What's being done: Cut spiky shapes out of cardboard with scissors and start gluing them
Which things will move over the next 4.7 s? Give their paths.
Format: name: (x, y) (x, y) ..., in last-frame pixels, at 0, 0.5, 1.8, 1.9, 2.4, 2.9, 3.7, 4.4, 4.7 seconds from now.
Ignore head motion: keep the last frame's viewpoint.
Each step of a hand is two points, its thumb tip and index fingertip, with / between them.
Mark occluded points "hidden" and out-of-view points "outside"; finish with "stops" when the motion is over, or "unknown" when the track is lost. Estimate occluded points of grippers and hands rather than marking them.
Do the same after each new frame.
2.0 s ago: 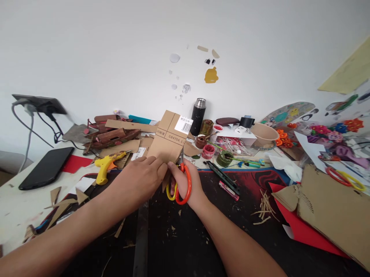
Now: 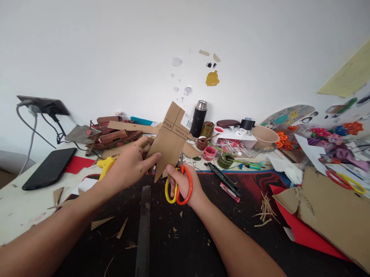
brown cardboard piece with spiky edge and barcode label: (169, 142) (177, 146) (191, 141) (191, 141) (188, 143) (188, 146) (191, 145) (188, 147) (181, 142)
scissors with orange and yellow handles: (180, 178) (184, 178) (186, 178) (186, 178) (184, 178) (184, 177) (189, 176) (183, 177) (182, 173)
left hand: (166, 153)/(160, 148) (164, 153)/(163, 151) (169, 163)/(169, 169) (168, 164)/(169, 168) (165, 167)/(163, 171) (162, 164)/(160, 166) (152, 151)/(148, 156) (169, 171)/(183, 150) (160, 163)/(169, 148)
right hand: (163, 164)/(169, 171) (175, 158)/(174, 169) (176, 159)/(180, 169) (176, 159)/(180, 169) (173, 159)/(179, 171) (172, 160)/(177, 174) (182, 155)/(185, 165) (172, 158)/(180, 169) (169, 159)/(173, 167)

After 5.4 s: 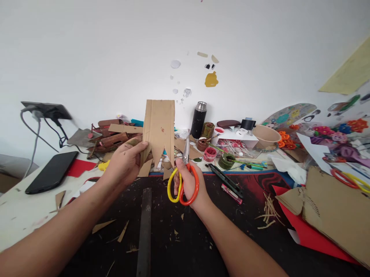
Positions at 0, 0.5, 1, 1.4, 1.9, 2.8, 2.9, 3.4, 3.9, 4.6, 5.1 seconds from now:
brown cardboard piece with spiky edge and barcode label: (159, 129) (167, 136) (169, 138) (174, 141) (173, 141) (177, 142) (177, 143) (181, 142) (171, 149) (173, 147) (155, 137)
scissors with orange and yellow handles: (184, 174) (184, 175) (184, 175) (186, 174) (186, 174) (189, 173) (189, 172) (189, 173) (192, 171) (191, 172) (195, 165)
left hand: (152, 142)/(152, 138) (159, 146)/(157, 146) (158, 145)/(155, 154) (163, 150)/(161, 155) (164, 151)/(159, 157) (155, 141)/(157, 159) (156, 143)/(162, 159) (166, 159)/(162, 166) (150, 151)/(138, 161) (158, 150)/(156, 146) (141, 139)/(135, 133)
right hand: (175, 157)/(178, 170) (173, 160)/(175, 167) (172, 161)/(175, 169) (177, 158)/(178, 169) (176, 158)/(178, 170) (178, 156)/(181, 170) (179, 156)/(183, 170) (179, 156)/(183, 169) (188, 150)/(187, 172) (185, 152)/(187, 170) (192, 148)/(189, 163)

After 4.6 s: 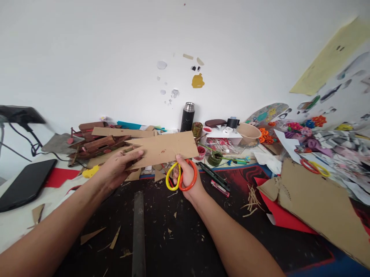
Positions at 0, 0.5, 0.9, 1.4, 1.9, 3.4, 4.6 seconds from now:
brown cardboard piece with spiky edge and barcode label: (162, 148) (143, 140) (146, 155) (144, 157) (152, 147) (145, 154) (138, 144)
scissors with orange and yellow handles: (182, 172) (185, 165) (181, 171) (180, 168) (182, 171) (180, 171) (165, 180)
left hand: (148, 152)/(145, 148) (129, 143)/(122, 137) (133, 150)/(128, 146) (133, 151)/(128, 148) (134, 137)/(139, 137) (92, 127)/(124, 131) (133, 143)/(141, 141)
right hand: (175, 153)/(178, 170) (181, 148)/(179, 163) (177, 152)/(171, 167) (174, 153)/(171, 167) (178, 151)/(174, 167) (170, 158)/(177, 174) (173, 167)/(146, 181)

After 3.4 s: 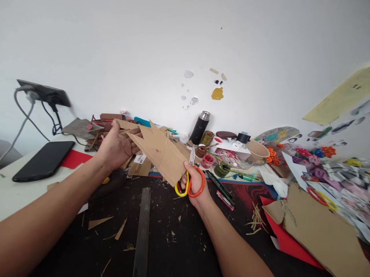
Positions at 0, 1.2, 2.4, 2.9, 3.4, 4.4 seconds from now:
brown cardboard piece with spiky edge and barcode label: (160, 152) (155, 141) (158, 145) (151, 135) (138, 130) (145, 132)
scissors with orange and yellow handles: (191, 175) (177, 181) (168, 187) (172, 181) (170, 183) (170, 184)
left hand: (118, 118)/(144, 127) (151, 140)/(157, 139) (159, 146)/(163, 150) (153, 138)/(156, 139) (143, 131)/(143, 131) (159, 142)/(154, 147)
right hand: (183, 160)/(187, 177) (189, 169)/(157, 178) (173, 178)/(151, 183) (168, 174)/(154, 180) (165, 175)/(157, 182) (164, 176)/(158, 181)

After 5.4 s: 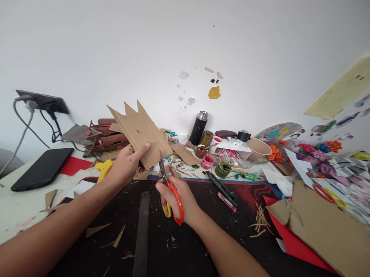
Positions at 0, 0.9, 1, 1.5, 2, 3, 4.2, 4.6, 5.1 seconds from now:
left hand: (154, 144)/(150, 150) (156, 146)/(152, 152) (155, 145)/(152, 150) (156, 147)/(153, 148) (156, 147)/(153, 147) (159, 148)/(156, 150) (158, 151)/(157, 151) (160, 151)/(156, 154) (159, 150)/(155, 154)

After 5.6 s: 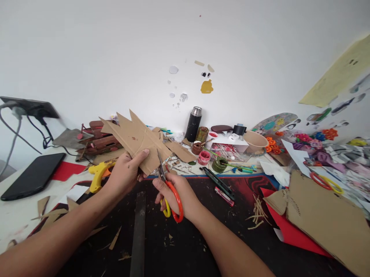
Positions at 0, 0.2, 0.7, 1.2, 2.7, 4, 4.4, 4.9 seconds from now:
brown cardboard piece with spiky edge and barcode label: (138, 142) (139, 142) (141, 144) (142, 144) stops
left hand: (153, 150)/(148, 159) (155, 152)/(150, 164) (155, 153)/(150, 166) (155, 154)/(151, 163) (157, 155)/(153, 170) (158, 156)/(154, 169) stops
right hand: (152, 179)/(154, 186) (154, 177)/(155, 184) (154, 178)/(162, 190) unknown

